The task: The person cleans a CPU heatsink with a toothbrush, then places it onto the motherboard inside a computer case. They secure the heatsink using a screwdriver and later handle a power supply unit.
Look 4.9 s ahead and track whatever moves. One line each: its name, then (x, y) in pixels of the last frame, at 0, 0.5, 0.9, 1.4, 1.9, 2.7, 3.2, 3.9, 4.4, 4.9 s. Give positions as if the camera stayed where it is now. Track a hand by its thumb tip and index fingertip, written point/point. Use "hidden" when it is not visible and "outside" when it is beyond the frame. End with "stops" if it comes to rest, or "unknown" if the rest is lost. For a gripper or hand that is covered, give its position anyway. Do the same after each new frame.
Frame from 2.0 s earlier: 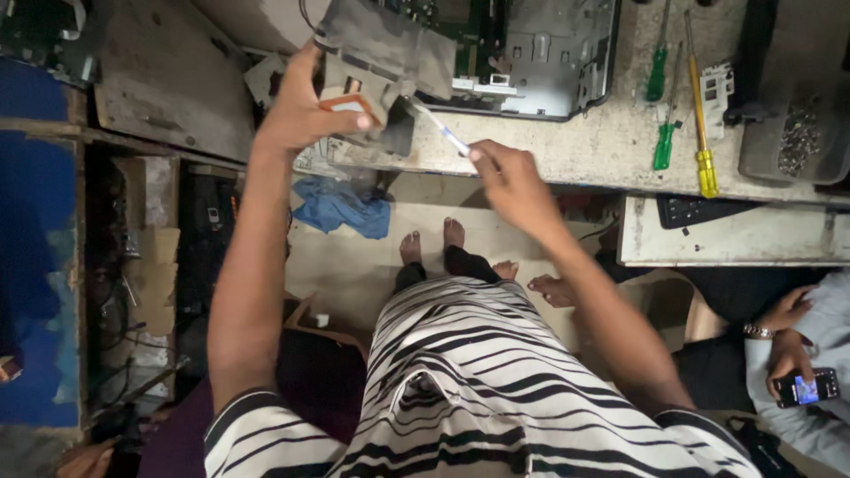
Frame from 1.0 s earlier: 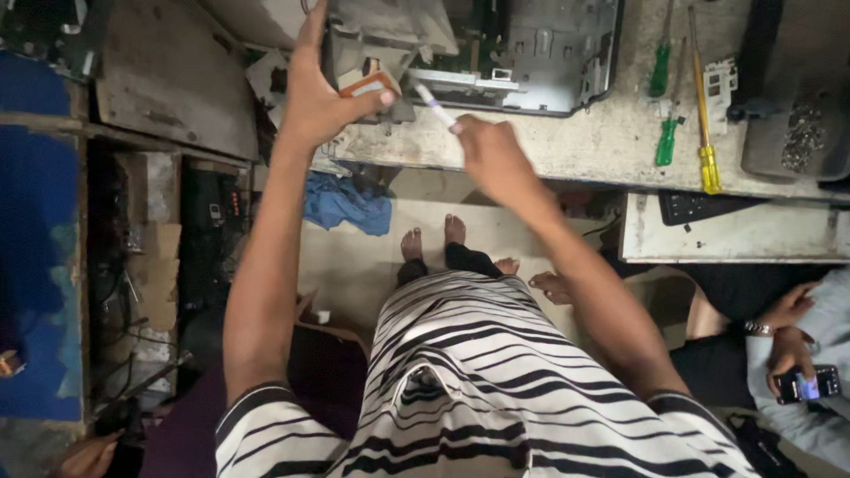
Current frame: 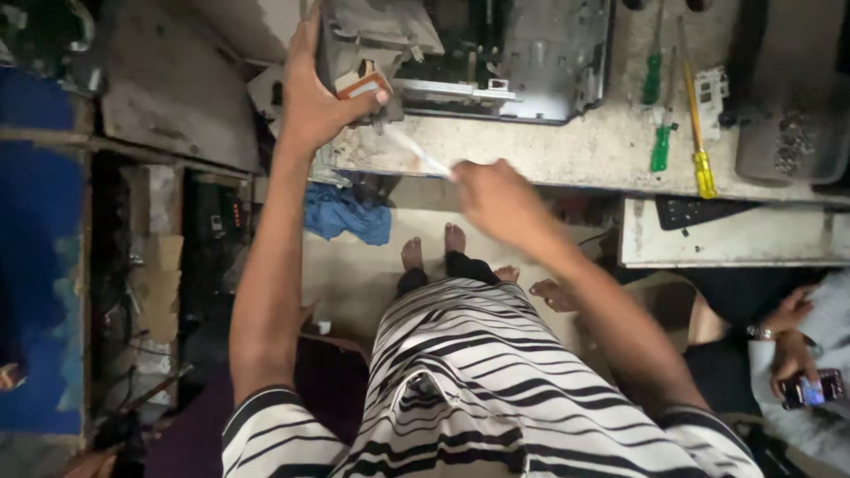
grey CPU heatsink with orange-edged plate: (375, 48) (364, 63) (435, 167) (441, 168) (435, 152) (437, 146) (423, 140) (424, 140) (420, 135) (410, 128)
white and blue toothbrush: (425, 157) (508, 175) (515, 115) (517, 178) (496, 203) (516, 187) (483, 182) (502, 145) (477, 166) (500, 149)
left hand: (388, 98)/outside (336, 61)/(344, 57) (410, 136)/(423, 146) (370, 149)/(406, 141) (399, 178)/(401, 138) (404, 175)/(401, 124) (403, 174)/(389, 123) (421, 179)/(399, 129) (409, 172)/(389, 121) (403, 166)/(380, 116)
right hand: (465, 175)/(451, 166) (522, 182)/(525, 179) (494, 150)/(504, 133) (506, 169)/(513, 165) (519, 218)/(513, 216) (526, 204)/(520, 200) (506, 207)/(494, 204) (523, 175)/(524, 175) (513, 187)/(509, 188) (521, 182)/(518, 183)

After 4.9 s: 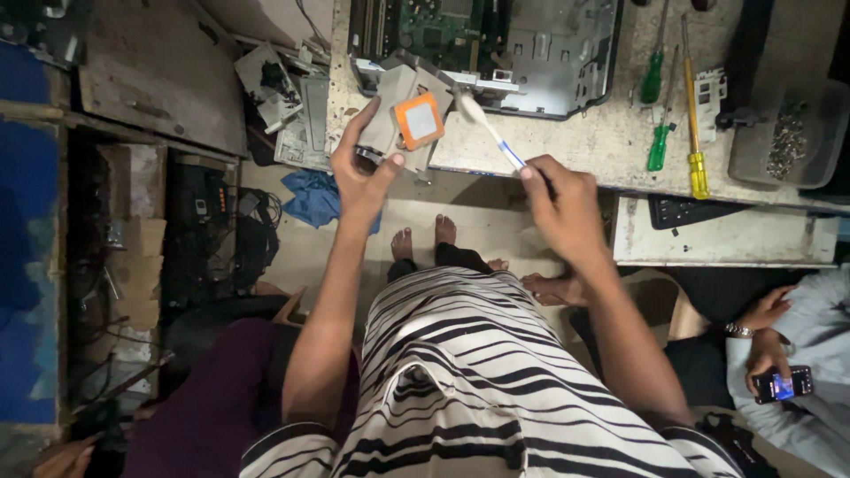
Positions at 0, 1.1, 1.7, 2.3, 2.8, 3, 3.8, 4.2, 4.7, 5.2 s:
grey CPU heatsink with orange-edged plate: (408, 117) (438, 126) (435, 118) (419, 99) (406, 92) (416, 99) (409, 91) (426, 114) (428, 116) (412, 111)
white and blue toothbrush: (499, 142) (457, 191) (478, 177) (478, 152) (452, 173) (446, 161) (471, 171) (483, 146) (487, 143) (496, 146)
left hand: (400, 156)/(377, 103) (447, 199)/(419, 128) (447, 195)/(423, 126) (421, 150)/(335, 63) (389, 145)/(311, 74) (396, 153)/(331, 77) (375, 136)/(329, 72) (390, 146)/(352, 83) (401, 150)/(354, 70) (381, 149)/(325, 80)
right hand: (519, 177)/(515, 178) (500, 195)/(494, 197) (508, 204)/(499, 205) (505, 186)/(496, 187) (482, 183)/(476, 175) (491, 179)/(487, 173) (500, 187)/(500, 179) (514, 157)/(522, 151) (518, 146)/(535, 137) (534, 153)/(536, 155)

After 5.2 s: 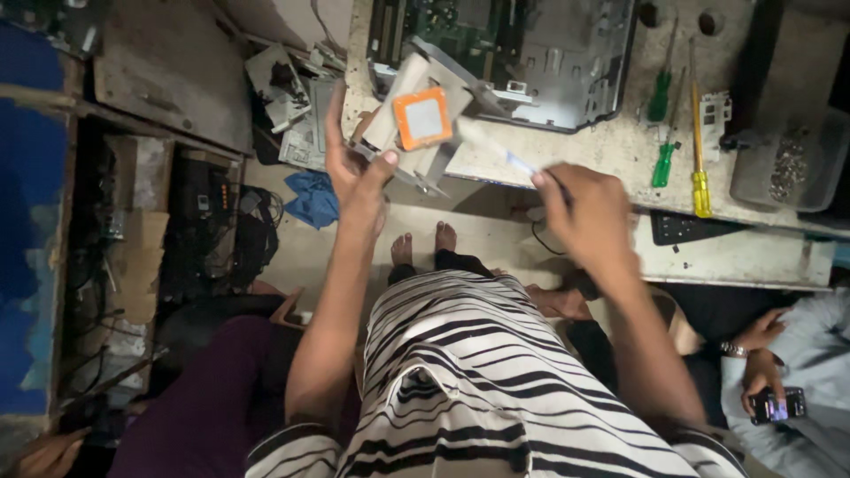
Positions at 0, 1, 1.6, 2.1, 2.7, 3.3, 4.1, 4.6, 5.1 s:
grey CPU heatsink with orange-edged plate: (425, 117) (374, 138) (385, 129) (423, 141) (426, 138) (425, 132) (263, 196) (248, 197) (232, 201)
white and blue toothbrush: (506, 155) (528, 190) (531, 213) (529, 211) (528, 211) (550, 210) (370, 263) (365, 240) (352, 205)
left hand: (393, 152)/(340, 82) (349, 160)/(329, 127) (373, 171)/(351, 106) (395, 164)/(413, 104) (406, 177)/(422, 116) (416, 162)/(414, 115) (251, 228)/(259, 200) (231, 227)/(242, 200) (214, 231)/(231, 202)
right hand: (544, 164)/(545, 166) (545, 217)/(541, 231) (546, 239)/(540, 253) (543, 237)/(538, 250) (543, 237)/(536, 251) (556, 240)/(549, 248) (409, 248)/(411, 247) (399, 249)/(396, 245) (381, 225)/(371, 222)

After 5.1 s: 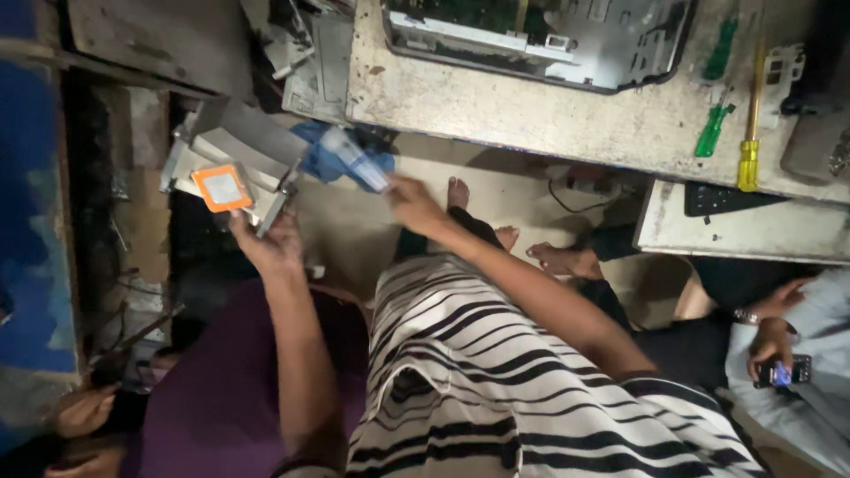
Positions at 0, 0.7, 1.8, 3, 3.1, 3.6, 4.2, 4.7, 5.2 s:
grey CPU heatsink with orange-edged plate: (235, 162) (286, 159) (420, 138) (415, 86) (417, 81) (429, 75) (459, 88) (466, 98) (468, 104)
white and blue toothbrush: (361, 165) (515, 165) (478, 115) (493, 132) (530, 94) (557, 82) (538, 116) (561, 115) (615, 65)
left hand: (219, 196)/(234, 163) (278, 188)/(280, 167) (407, 166)/(401, 145) (432, 131)/(383, 97) (437, 130)/(379, 92) (440, 132)/(381, 92) (446, 163)/(393, 110) (450, 170)/(400, 117) (457, 172)/(408, 119)
right hand: (392, 187)/(382, 182) (515, 173)/(507, 183) (535, 122)/(542, 125) (557, 141)/(562, 145) (572, 121)/(577, 128) (594, 109)/(603, 115) (628, 95)/(615, 109) (604, 121)/(608, 128) (666, 90)/(663, 108)

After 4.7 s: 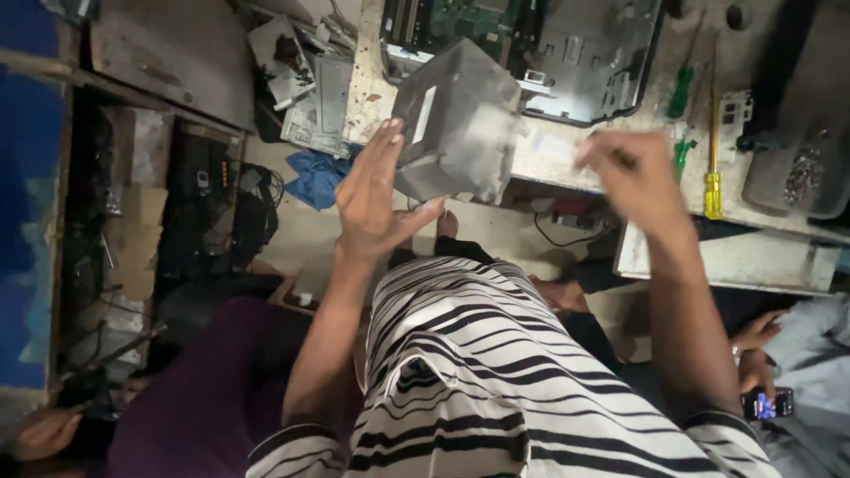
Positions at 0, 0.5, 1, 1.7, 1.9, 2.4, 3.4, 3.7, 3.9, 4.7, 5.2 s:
grey CPU heatsink with orange-edged plate: (456, 122) (458, 128) (433, 122) (408, 126) (409, 120) (418, 121) (425, 145) (432, 152) (444, 150) (429, 153) (387, 113)
white and blue toothbrush: (542, 143) (590, 101) (586, 127) (499, 165) (490, 166) (527, 150) (524, 131) (500, 158) (487, 175) (472, 157) (477, 154)
left hand: (440, 189)/(395, 136) (446, 191)/(401, 138) (437, 177)/(394, 132) (403, 166)/(387, 133) (386, 159)/(379, 132) (399, 160)/(390, 126) (374, 169)/(388, 163) (377, 172)/(390, 163) (389, 174)/(405, 166) (383, 193)/(382, 157) (350, 149)/(360, 150)
right hand: (581, 148)/(585, 156) (635, 124)/(634, 140) (617, 131)/(625, 142) (555, 154)/(563, 158) (544, 158)/(553, 157) (576, 135)/(576, 144) (563, 137)/(596, 115) (567, 149)/(602, 127) (546, 151)/(585, 125) (534, 179)/(536, 201) (535, 174)/(538, 191)

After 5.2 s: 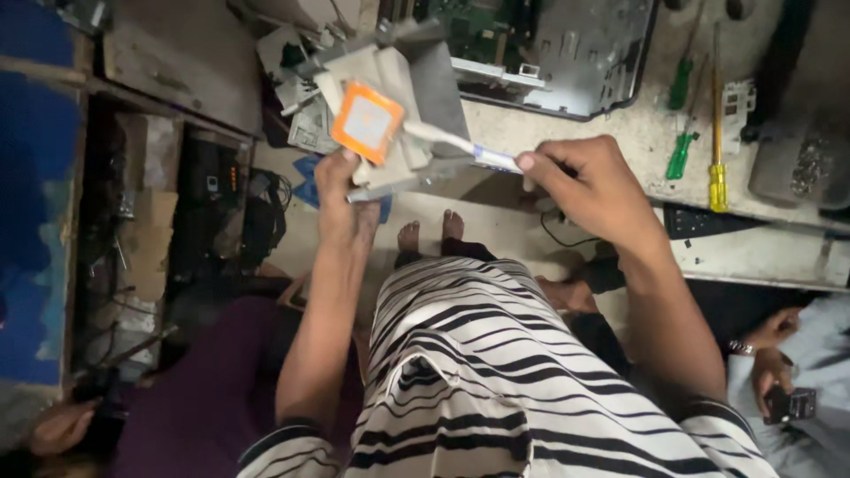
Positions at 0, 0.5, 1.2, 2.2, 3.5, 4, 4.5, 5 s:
grey CPU heatsink with orange-edged plate: (388, 113) (396, 77) (421, 79) (422, 93) (400, 116) (424, 179) (417, 157) (402, 150)
white and blue toothbrush: (475, 150) (515, 136) (445, 194) (501, 155) (574, 126) (546, 184) (495, 181) (521, 168)
left hand: (352, 148)/(362, 150) (337, 119)/(398, 98) (371, 128)/(413, 115) (433, 153)/(369, 108) (352, 169)/(363, 141) (343, 198)/(358, 145) (363, 193)/(369, 160) (358, 195)/(339, 146)
right hand: (534, 168)/(537, 185) (532, 164)/(534, 176) (489, 205)/(499, 206) (542, 178)/(545, 185) (613, 151)/(614, 162) (619, 184)/(611, 186) (536, 227)/(560, 214) (571, 187)/(582, 191)

